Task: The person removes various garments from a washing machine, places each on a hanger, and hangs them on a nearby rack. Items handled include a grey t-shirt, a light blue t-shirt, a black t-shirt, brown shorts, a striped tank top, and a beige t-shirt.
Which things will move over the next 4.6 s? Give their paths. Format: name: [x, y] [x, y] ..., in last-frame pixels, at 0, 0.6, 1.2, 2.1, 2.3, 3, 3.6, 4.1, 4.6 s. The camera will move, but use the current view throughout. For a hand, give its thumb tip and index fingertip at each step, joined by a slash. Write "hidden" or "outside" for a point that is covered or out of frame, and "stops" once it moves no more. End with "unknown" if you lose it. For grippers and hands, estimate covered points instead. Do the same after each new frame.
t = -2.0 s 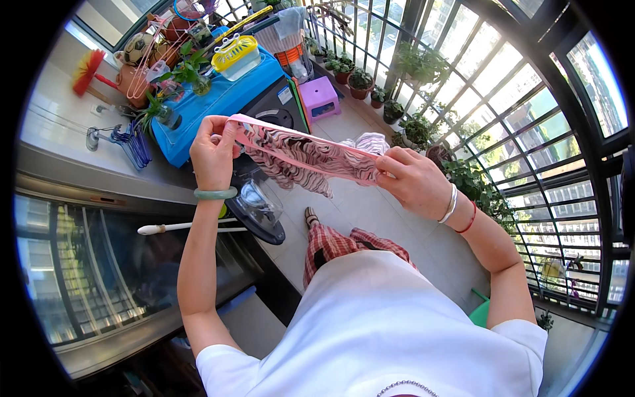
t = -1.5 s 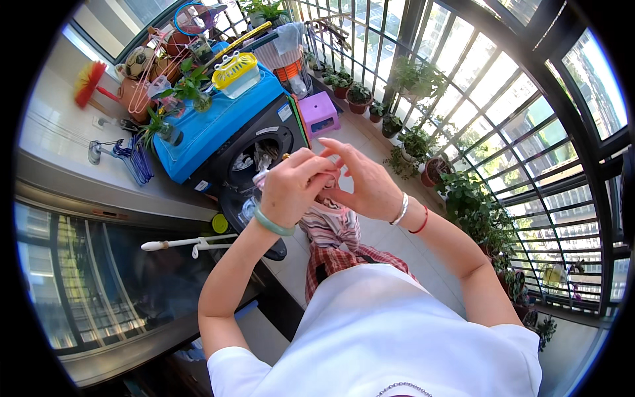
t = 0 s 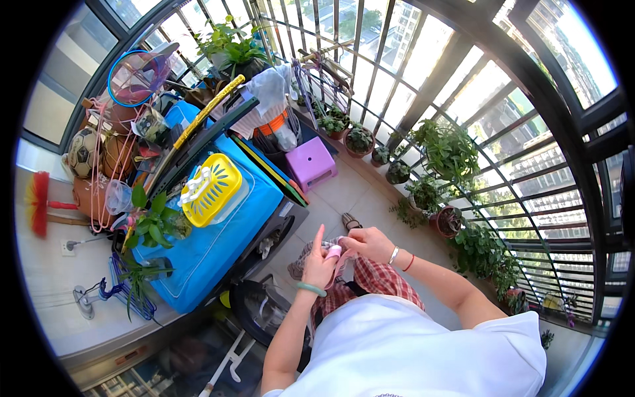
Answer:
pink striped shirt: [322, 263] [340, 162] [327, 143] [324, 235] [301, 274] [339, 387] outside outside outside
light blue wire hanger: hidden hidden [323, 98] [369, 204] [369, 277] [358, 364] outside outside outside
left hand: [332, 250]/[332, 236] [340, 183]/[343, 177] [334, 153]/[335, 150] [296, 223]/[288, 221] [267, 249]/[258, 249] [329, 384]/[324, 376] outside outside outside
right hand: [346, 241]/[352, 247] [318, 99]/[320, 96] [312, 83]/[311, 77] [393, 219]/[386, 216] [402, 286]/[401, 287] [344, 379]/[347, 374] [400, 385]/[393, 384] outside outside

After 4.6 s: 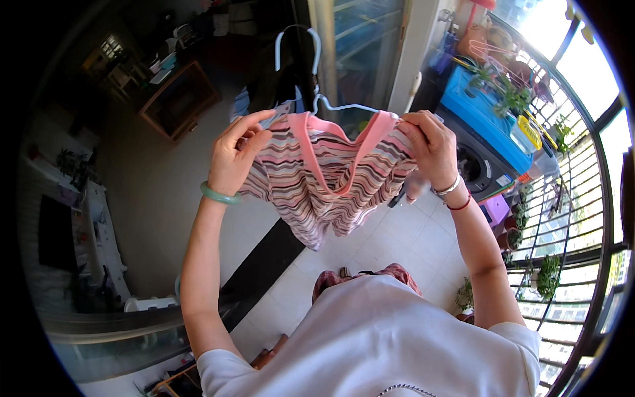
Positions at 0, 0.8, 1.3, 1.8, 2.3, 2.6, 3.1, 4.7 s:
pink striped shirt: [327, 179] [271, 157] [232, 139] [205, 143] [191, 136] [198, 125] [212, 110] [280, 70]
light blue wire hanger: [322, 105] [245, 87] [166, 95] [161, 89] [167, 93] [181, 84] [197, 78] [306, 42]
left hand: [274, 131]/[275, 119] [194, 135]/[194, 137] [142, 142]/[141, 146] [135, 131]/[134, 133] [142, 119]/[142, 119] [155, 103]/[156, 103] [180, 89]/[180, 87] [297, 36]/[301, 33]
right hand: [403, 126]/[404, 122] [317, 83]/[318, 80] [301, 53]/[298, 65] [220, 72]/[219, 68] [212, 86]/[211, 83] [215, 91]/[215, 87] [222, 84]/[223, 80] [307, 67]/[315, 68]

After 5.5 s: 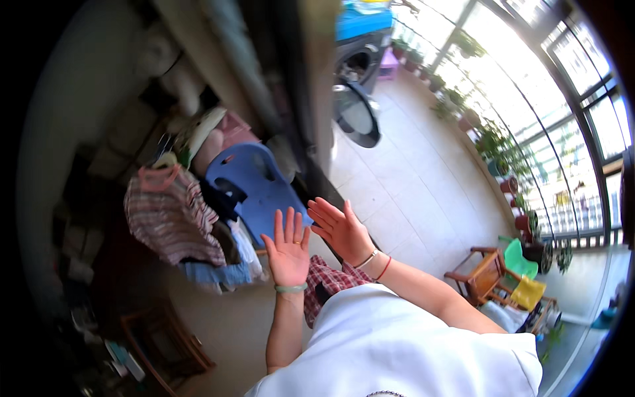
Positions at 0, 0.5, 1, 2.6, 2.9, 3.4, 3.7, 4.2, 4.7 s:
brown and white garment: hidden hidden hidden [376, 64] [404, 94] [434, 65] [431, 50] [424, 23] [433, 29]
left hand: [260, 234]/[279, 210] [391, 173]/[408, 167] [403, 113]/[407, 113] [384, 70]/[380, 71] [414, 113]/[413, 118] [409, 59]/[410, 62] [420, 27]/[418, 27] [429, 9]/[428, 6] [397, 13]/[400, 9]
right hand: [348, 199]/[316, 199] [459, 185]/[440, 172] [445, 118]/[430, 112] [392, 82]/[383, 87] [406, 80]/[400, 83] [449, 68]/[448, 70] [448, 69]/[448, 69] [427, 26]/[424, 27] [450, 20]/[448, 21]

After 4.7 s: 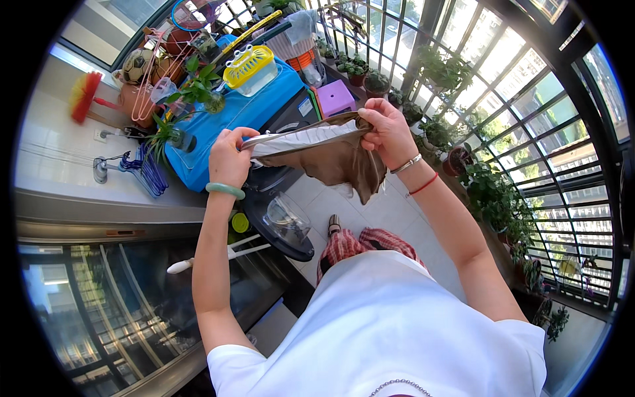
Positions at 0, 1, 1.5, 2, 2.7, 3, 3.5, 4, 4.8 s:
brown and white garment: [322, 154] [339, 164] [319, 110] [342, 87] [355, 59] [353, 53] [346, 56] [353, 51] [344, 55]
purple hanger: hidden hidden hidden hidden hidden hidden [337, 43] [340, 37] [352, 36]
left hand: [248, 147]/[252, 133] [304, 123]/[306, 114] [286, 113]/[284, 105] [334, 90]/[338, 77] [352, 66]/[353, 65] [352, 60]/[352, 58] [350, 61]/[350, 59] [353, 58]/[353, 56] [349, 60]/[348, 58]
right hand: [365, 110]/[367, 107] [368, 140]/[364, 139] [362, 93]/[357, 89] [353, 72]/[349, 74] [346, 29]/[350, 29] [348, 31]/[350, 32] [340, 35]/[341, 35] [345, 30]/[350, 31] [354, 28]/[358, 30]

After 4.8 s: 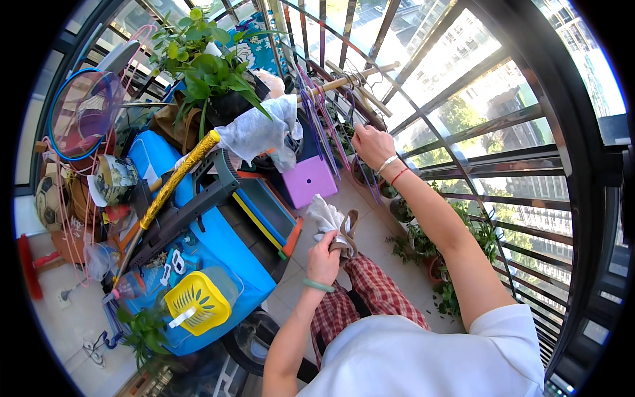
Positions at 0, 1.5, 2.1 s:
brown and white garment: [332, 224] outside outside
purple hanger: [349, 151] outside outside
left hand: [339, 243]/[337, 231] outside outside
right hand: [355, 134]/[361, 136] outside/[376, 394] outside

